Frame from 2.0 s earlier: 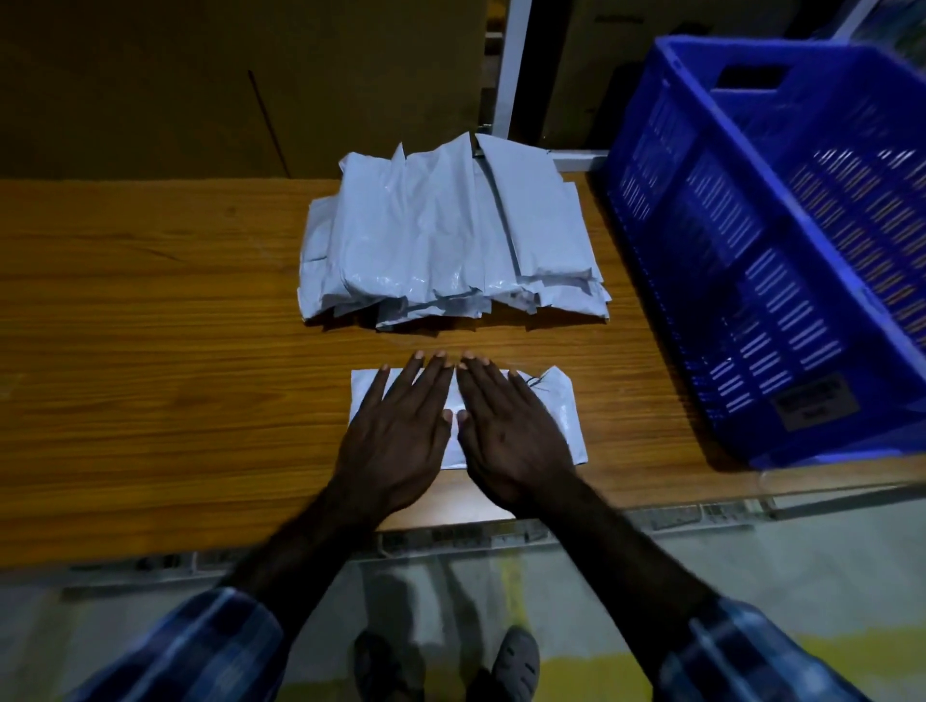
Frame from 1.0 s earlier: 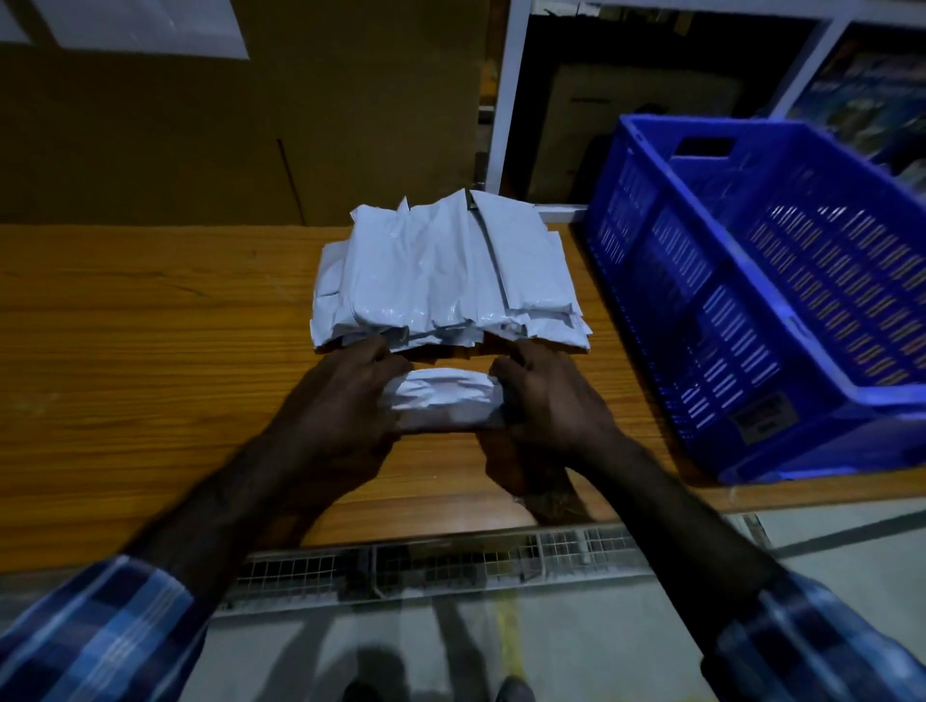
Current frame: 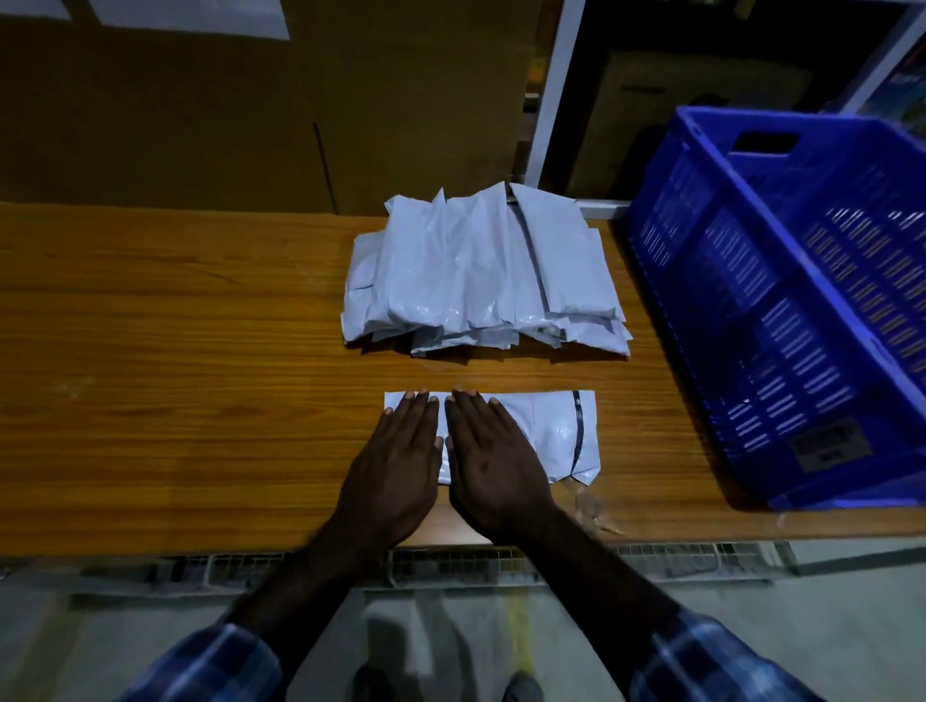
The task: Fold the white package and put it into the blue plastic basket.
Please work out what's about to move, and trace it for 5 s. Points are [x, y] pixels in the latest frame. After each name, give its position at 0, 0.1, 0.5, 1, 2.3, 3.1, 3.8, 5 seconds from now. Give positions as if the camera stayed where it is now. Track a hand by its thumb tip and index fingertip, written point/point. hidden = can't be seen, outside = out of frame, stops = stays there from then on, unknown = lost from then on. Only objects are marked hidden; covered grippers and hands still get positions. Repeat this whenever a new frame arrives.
left hand: [434, 434]/[428, 406] [437, 432]/[428, 409] [461, 432]/[454, 403] [463, 437]/[454, 408] [493, 426]/[482, 391] [429, 436]/[425, 391] [478, 440]/[468, 402] [452, 431]/[434, 382]
right hand: [455, 442]/[456, 405] [456, 445]/[457, 407] [483, 433]/[487, 407] [489, 426]/[487, 401] [526, 420]/[534, 388] [534, 423]/[545, 383] [493, 435]/[508, 394] [524, 437]/[532, 388]

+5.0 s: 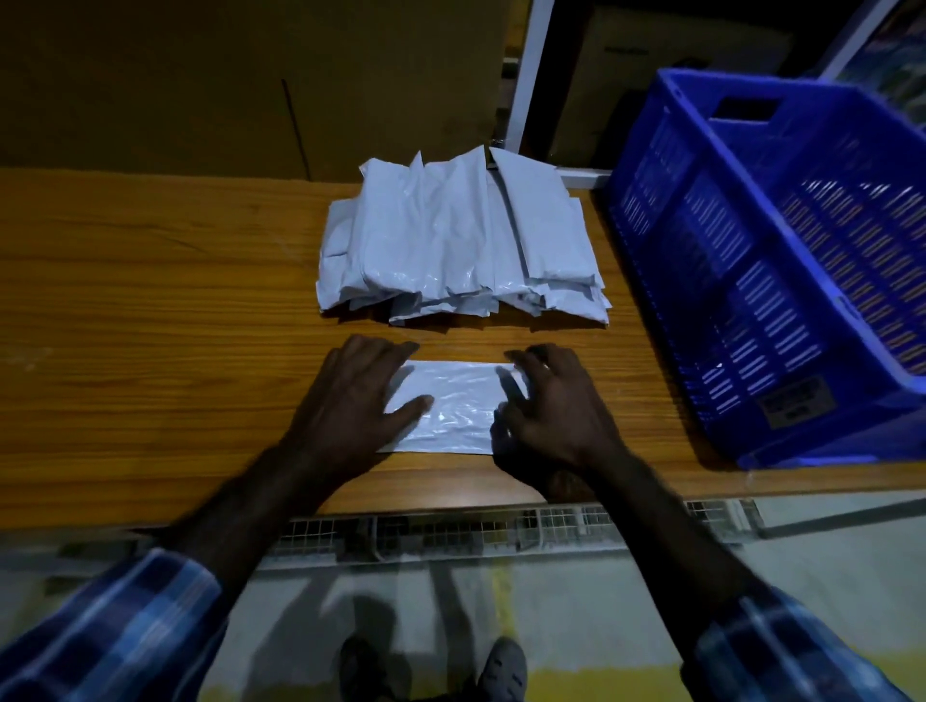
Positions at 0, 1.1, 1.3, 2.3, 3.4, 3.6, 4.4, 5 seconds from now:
white plastic mailer package: [456, 407] [467, 409] [461, 409] [539, 246] [764, 220] [732, 237] [739, 253] hidden
left hand: [430, 396]/[413, 348] [437, 433]/[422, 388] [433, 449]/[410, 379] [410, 226]/[441, 193] [742, 142]/[746, 148] [696, 174]/[703, 180] [713, 173]/[705, 173] [748, 104]/[737, 98]
right hand: [504, 401]/[512, 354] [448, 429]/[449, 394] [473, 430]/[491, 381] [672, 300]/[657, 231] [841, 277]/[824, 225] [793, 288]/[782, 234] [787, 302]/[759, 252] [838, 90]/[821, 81]

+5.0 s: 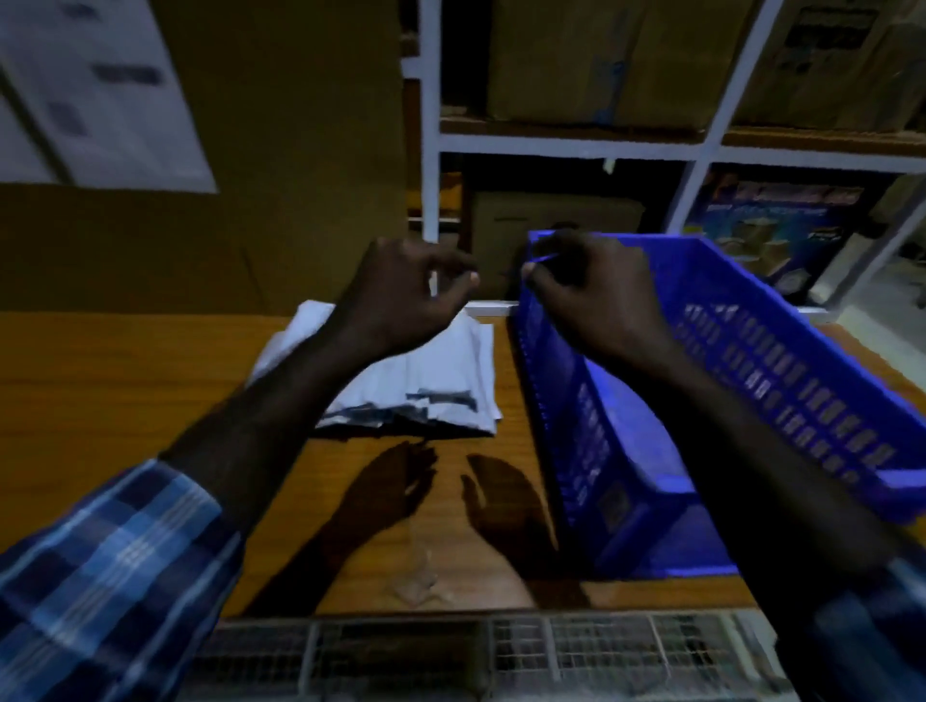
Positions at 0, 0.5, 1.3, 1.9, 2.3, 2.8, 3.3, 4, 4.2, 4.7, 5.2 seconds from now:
white plastic mailer package: [285, 352] [285, 352] [296, 343] [256, 461] [319, 491] [331, 508] stops
left hand: [469, 273]/[473, 268] [277, 493]/[281, 472] [269, 496]/[259, 469] [162, 448]/[192, 438] [269, 496]/[285, 462] [281, 522]/[285, 471] [290, 506]/[294, 476] [311, 515]/[322, 477] [312, 516]/[323, 481] [340, 511]/[349, 481] [348, 505]/[357, 475]
right hand: [528, 263]/[531, 256] [335, 405]/[349, 394] [276, 368]/[306, 347] [323, 479]/[303, 457] [307, 496]/[314, 476] [301, 524]/[317, 478] [306, 503]/[330, 465] [335, 518]/[346, 481] [336, 526]/[347, 481] [362, 512]/[380, 474] [360, 499]/[380, 465]

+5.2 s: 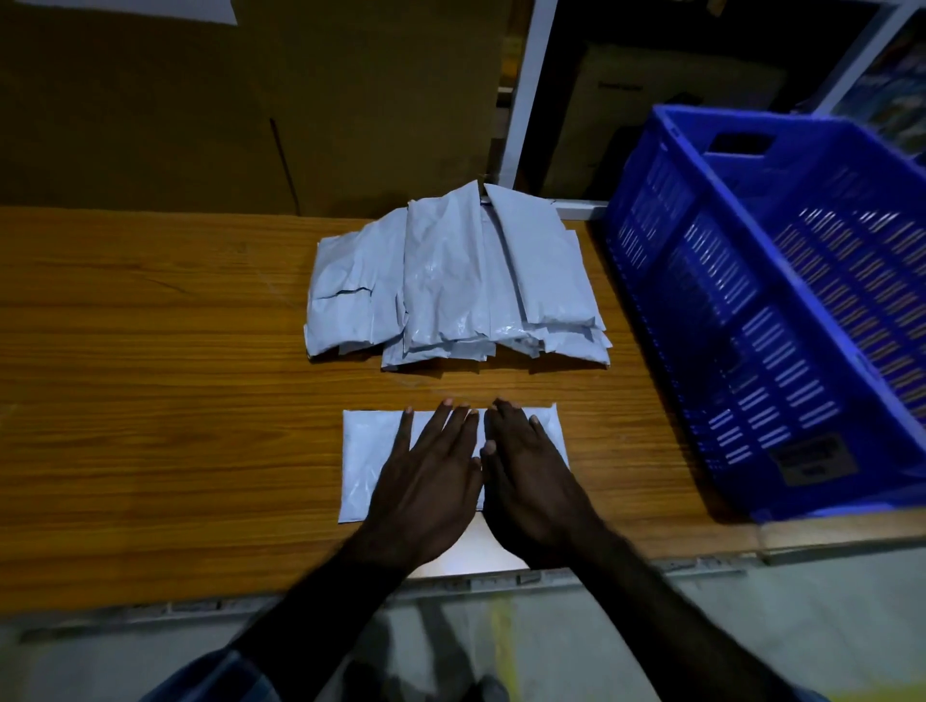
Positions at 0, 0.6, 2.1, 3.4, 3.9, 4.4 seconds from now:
left hand: [474, 457]/[468, 418] [502, 457]/[495, 416] [415, 455]/[413, 411] [453, 448]/[449, 409] [443, 448]/[437, 408] [364, 450]/[349, 399]
right hand: [490, 450]/[494, 407] [519, 442]/[525, 401] [444, 454]/[449, 409] [468, 446]/[472, 408] [471, 446]/[479, 406] [558, 447]/[573, 406]

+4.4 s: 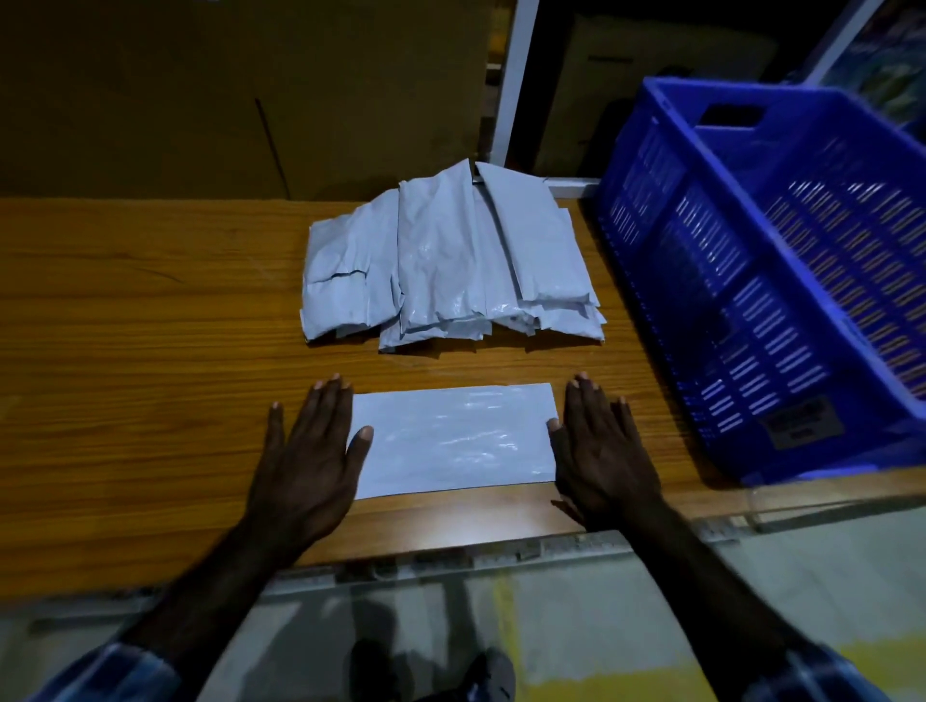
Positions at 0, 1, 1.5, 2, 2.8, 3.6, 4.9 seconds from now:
white plastic mailer package: [453, 439] [444, 370] [445, 440] [441, 443] [443, 440] stops
left hand: [366, 429]/[349, 381] [352, 389]/[358, 380] [466, 458]/[465, 402] [490, 440]/[486, 402] [461, 448]/[459, 402] [401, 428]/[395, 378] [433, 426]/[421, 384]
right hand: [556, 420]/[570, 382] [541, 393]/[525, 367] [520, 435]/[520, 401] [508, 434]/[512, 398] [481, 443]/[480, 397] [449, 455]/[452, 392] [516, 425]/[532, 380]

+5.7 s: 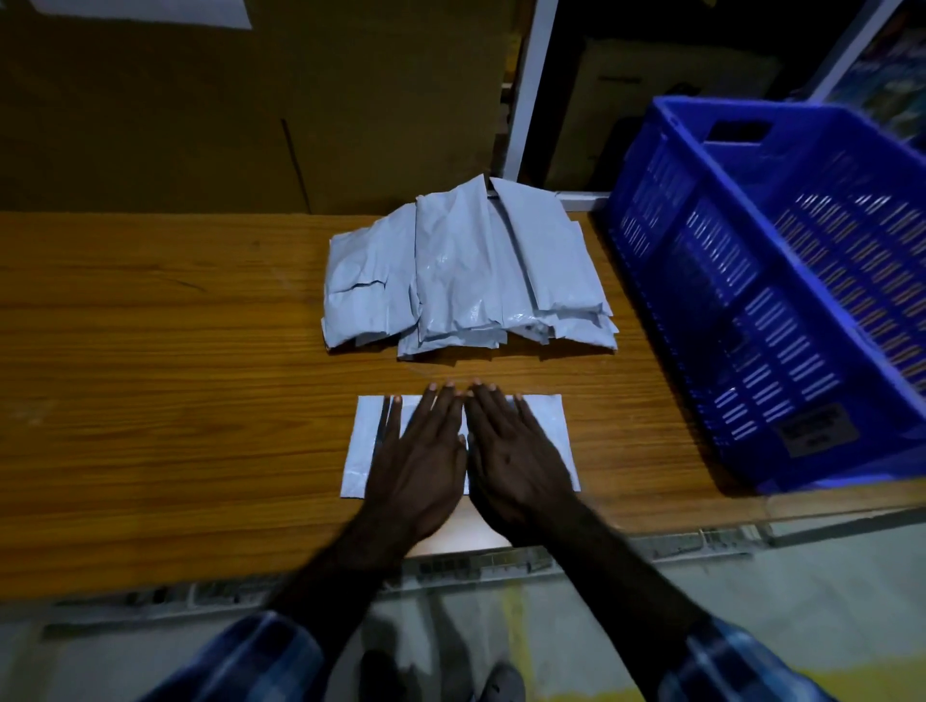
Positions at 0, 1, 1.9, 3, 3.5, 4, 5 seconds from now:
white plastic mailer package: [460, 444] [459, 435] [584, 254] [819, 234] [724, 278] [698, 296] [876, 298]
left hand: [456, 438]/[451, 403] [419, 491]/[412, 429] [441, 241]/[487, 212] [778, 153]/[789, 158] [706, 212]/[707, 216] [665, 239]/[668, 237] [709, 200]/[701, 187]
right hand: [474, 437]/[476, 400] [509, 475]/[511, 433] [738, 305]/[712, 255] [898, 289]/[899, 226] [791, 325]/[779, 265] [780, 342]/[763, 287] [805, 131]/[786, 138]

